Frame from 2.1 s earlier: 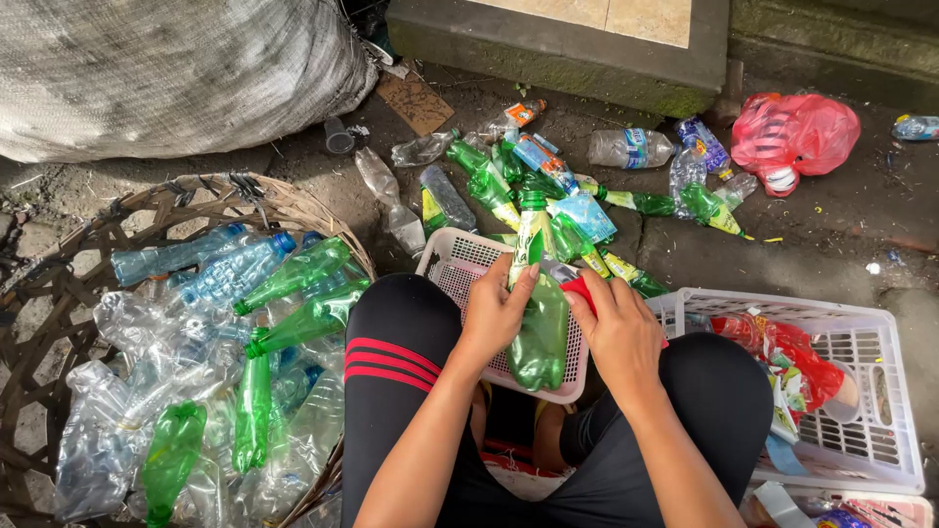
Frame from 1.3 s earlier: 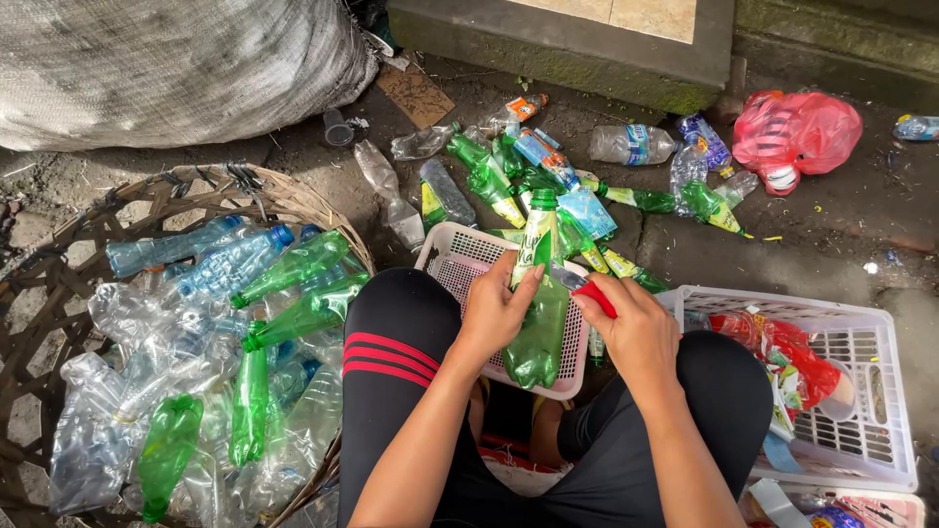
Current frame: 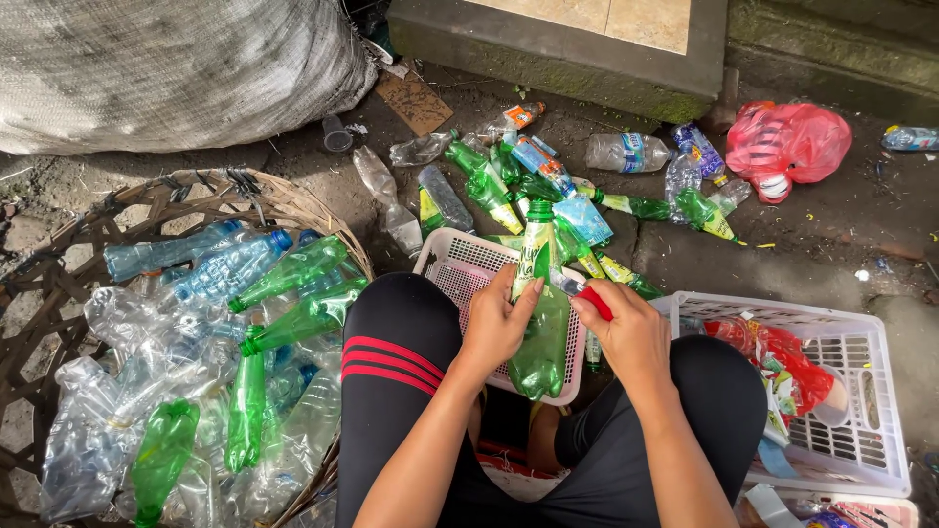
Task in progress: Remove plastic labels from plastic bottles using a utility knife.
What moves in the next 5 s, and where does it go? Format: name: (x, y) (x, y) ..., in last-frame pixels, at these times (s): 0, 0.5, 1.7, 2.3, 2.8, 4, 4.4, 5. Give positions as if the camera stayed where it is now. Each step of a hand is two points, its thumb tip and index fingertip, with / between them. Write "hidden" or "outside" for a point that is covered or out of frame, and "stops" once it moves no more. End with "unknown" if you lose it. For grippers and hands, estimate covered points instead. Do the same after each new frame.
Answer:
green plastic soda bottle: (538, 309) (543, 307) (539, 311) (541, 310) (547, 315) (554, 332) (545, 325) (555, 319)
red utility knife: (593, 299) (583, 291) (586, 297) (587, 293) (607, 293) (626, 295) (642, 292) (867, 385)
green and yellow plastic bottle label: (533, 254) (530, 251) (522, 255) (528, 254) (533, 258) (569, 280) (565, 273) (575, 275)
left hand: (540, 285)/(531, 282) (542, 282)/(536, 280) (535, 282)/(529, 281) (539, 286)/(535, 280) (543, 287)/(538, 286) (556, 305)/(566, 305) (548, 299)/(571, 285) (558, 300)/(559, 285)
right hand: (573, 304)/(591, 286) (564, 290)/(584, 277) (566, 300)/(586, 284) (566, 297)/(588, 279) (576, 292)/(584, 266) (601, 287)/(598, 284) (637, 275)/(627, 279) (842, 393)/(869, 403)

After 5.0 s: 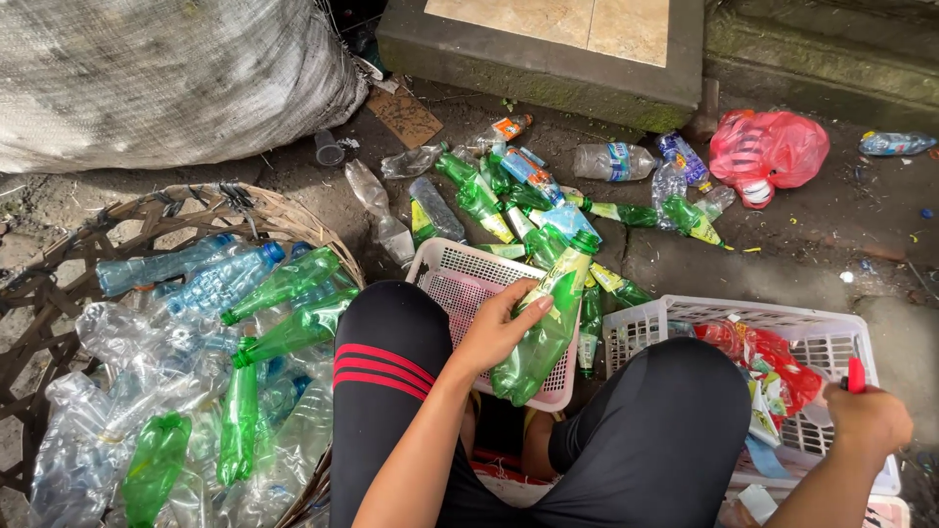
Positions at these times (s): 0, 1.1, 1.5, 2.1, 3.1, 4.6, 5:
green plastic soda bottle: (544, 323) (521, 254) (485, 253) (492, 263) (497, 272) (504, 273) (508, 276)
red utility knife: (855, 381) (635, 285) (564, 307) (565, 307) (579, 298) (616, 307) (599, 301)
green and yellow plastic bottle label: (563, 279) (577, 255) (531, 254) (537, 269) (541, 277) (565, 291) (568, 291)
left hand: (547, 304)/(548, 288) (517, 289)/(508, 251) (483, 261)/(482, 256) (493, 271)/(487, 262) (495, 276)/(497, 277) (502, 283)/(504, 273) (506, 291)/(507, 272)
right hand: (831, 390)/(858, 399) (618, 253)/(621, 250) (542, 312)/(566, 293) (542, 314)/(568, 296) (549, 304)/(566, 287) (601, 277)/(587, 279) (560, 295)/(568, 285)

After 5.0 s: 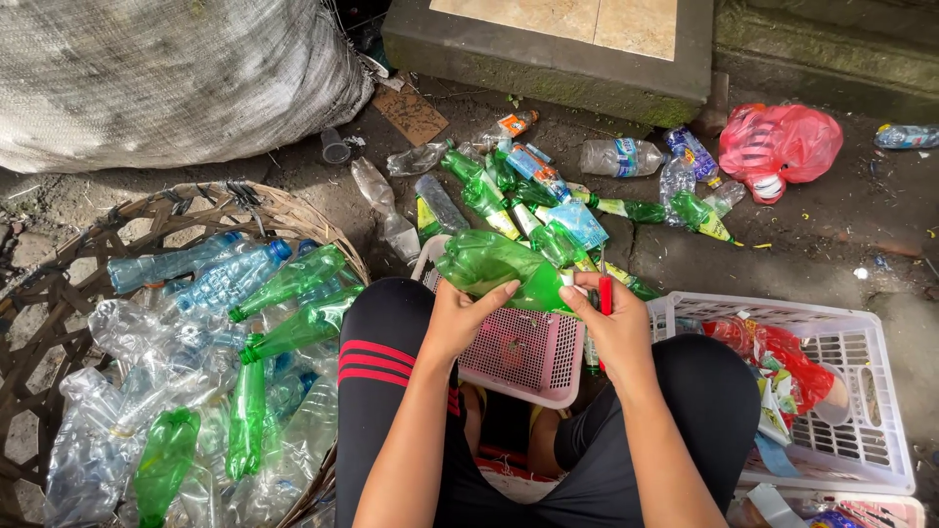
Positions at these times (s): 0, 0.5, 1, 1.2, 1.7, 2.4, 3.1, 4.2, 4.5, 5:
green plastic soda bottle: (512, 273) (509, 274) (536, 300) (574, 314) (571, 313) (551, 334) (539, 313) (552, 304) (552, 300) (546, 291)
red utility knife: (605, 298) (600, 299) (638, 296) (665, 291) (643, 291) (859, 337) (844, 306) (607, 320) (606, 315) (597, 318)
green and yellow plastic bottle label: (572, 287) (571, 288) (591, 284) (604, 284) (585, 284) (562, 294) (551, 270) (565, 279) (565, 277) (557, 273)
left hand: (510, 288)/(510, 269) (504, 287)/(505, 271) (526, 312)/(532, 287) (499, 275)/(520, 270) (583, 345)/(548, 295) (545, 328)/(594, 332) (543, 315)/(565, 308) (562, 342)/(549, 276) (562, 342)/(535, 267) (560, 323)/(511, 252)
right hand: (565, 292)/(573, 282) (572, 283)/(582, 287) (614, 273)/(619, 270) (622, 272)/(631, 273) (618, 265)/(623, 266) (827, 312)/(839, 314) (817, 306)/(829, 297) (573, 315)/(574, 315) stops

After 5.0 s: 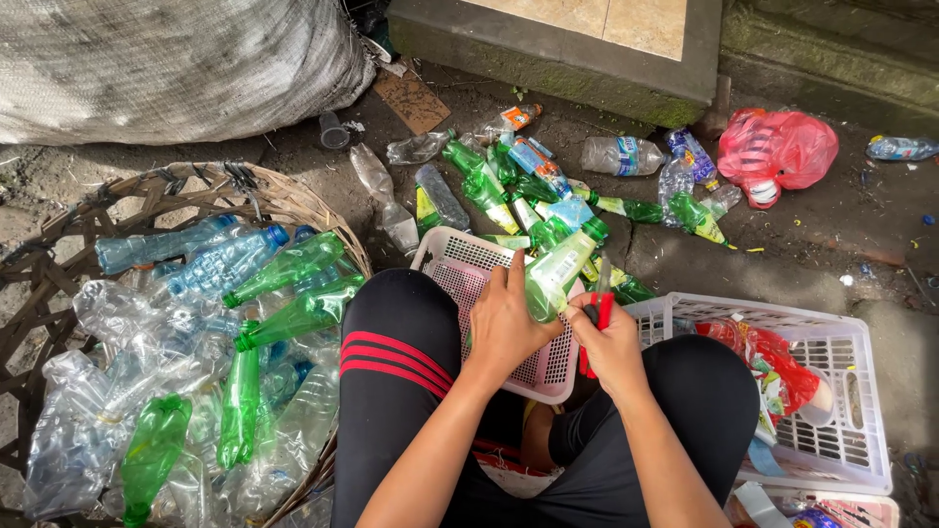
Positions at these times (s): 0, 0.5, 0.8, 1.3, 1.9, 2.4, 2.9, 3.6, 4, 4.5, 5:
green plastic soda bottle: (549, 287) (546, 282) (544, 290) (558, 297) (551, 293) (552, 287) (555, 289) (565, 298) (539, 286) (543, 286) (554, 292)
red utility knife: (599, 315) (593, 313) (590, 311) (615, 313) (644, 296) (581, 311) (594, 288) (633, 264) (624, 272) (597, 273) (595, 271)
green and yellow plastic bottle label: (560, 270) (556, 266) (564, 272) (586, 278) (573, 267) (572, 265) (577, 260) (597, 262) (572, 249) (569, 259) (583, 258)
left hand: (563, 319)/(515, 248) (560, 312)/(509, 251) (559, 317)/(515, 250) (556, 330)/(540, 260) (552, 328)/(529, 258) (559, 328)/(526, 258) (565, 329)/(533, 269) (571, 341)/(540, 293) (549, 321)/(509, 273) (555, 324)/(515, 279) (563, 329)/(527, 283)
right hand: (572, 312)/(570, 311) (562, 305)/(570, 301) (565, 307)/(575, 310) (594, 292)/(593, 300) (604, 292)/(620, 278) (570, 301)/(566, 286) (579, 277)/(592, 271) (611, 251)/(624, 257) (586, 258)/(614, 236) (569, 264)/(580, 258) (578, 258)/(594, 251)

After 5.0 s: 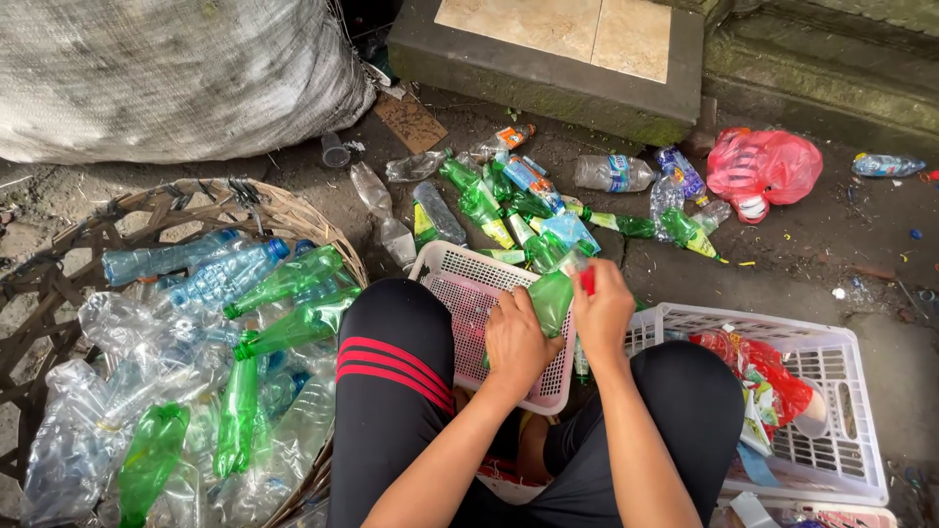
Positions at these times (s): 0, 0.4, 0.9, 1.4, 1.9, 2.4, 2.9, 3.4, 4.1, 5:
green plastic soda bottle: (547, 301) (558, 303) (556, 302) (551, 331) (542, 342) (544, 341) (573, 280) (535, 251) (545, 302) (550, 297)
red utility knife: (587, 280) (627, 266) (621, 242) (816, 315) (840, 371) (806, 419) (725, 298) (636, 285) (602, 274) hidden
green and yellow plastic bottle label: (574, 265) (589, 265) (587, 249) (784, 305) (811, 401) (769, 395) stops
left hand: (557, 338)/(521, 292) (575, 344)/(533, 306) (568, 354)/(525, 314) (557, 346)/(576, 336) (512, 335)/(598, 343) (524, 351)/(593, 324) (588, 329)/(544, 254) (514, 262)/(547, 221) (561, 275)/(560, 260) (557, 273)/(558, 251)
right hand: (571, 268)/(587, 261) (597, 254)/(611, 263) (609, 238)/(620, 237) (780, 305)/(796, 311) (798, 378)/(813, 397) (782, 375)/(809, 411) (698, 270)/(701, 259) (606, 274)/(607, 248) (609, 270)/(611, 242) (568, 277)/(567, 244)

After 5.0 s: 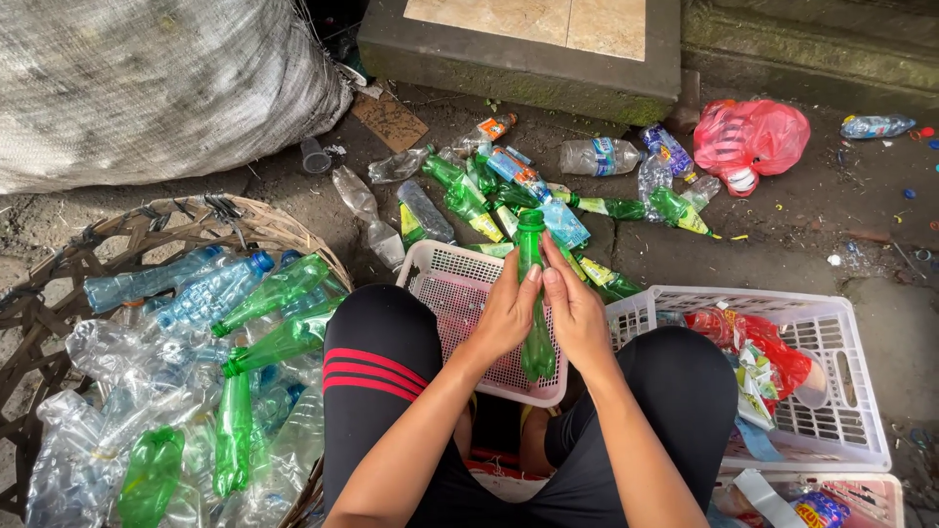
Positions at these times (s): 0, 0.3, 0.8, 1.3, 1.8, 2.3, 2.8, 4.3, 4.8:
left hand: (539, 270)/(540, 248) (531, 270)/(530, 253) (526, 270)/(537, 265) (526, 272)/(534, 258) (527, 271)/(538, 268) (547, 283)/(537, 252) (529, 275)/(537, 265) (529, 274)/(528, 257) (514, 264)/(528, 262)
right hand: (549, 275)/(547, 240) (541, 273)/(539, 240) (579, 263)/(572, 251) (550, 282)/(563, 280) (548, 283)/(563, 278) (561, 263)/(563, 271) (545, 281)/(558, 280) (537, 273)/(546, 278) (542, 274)/(550, 284)

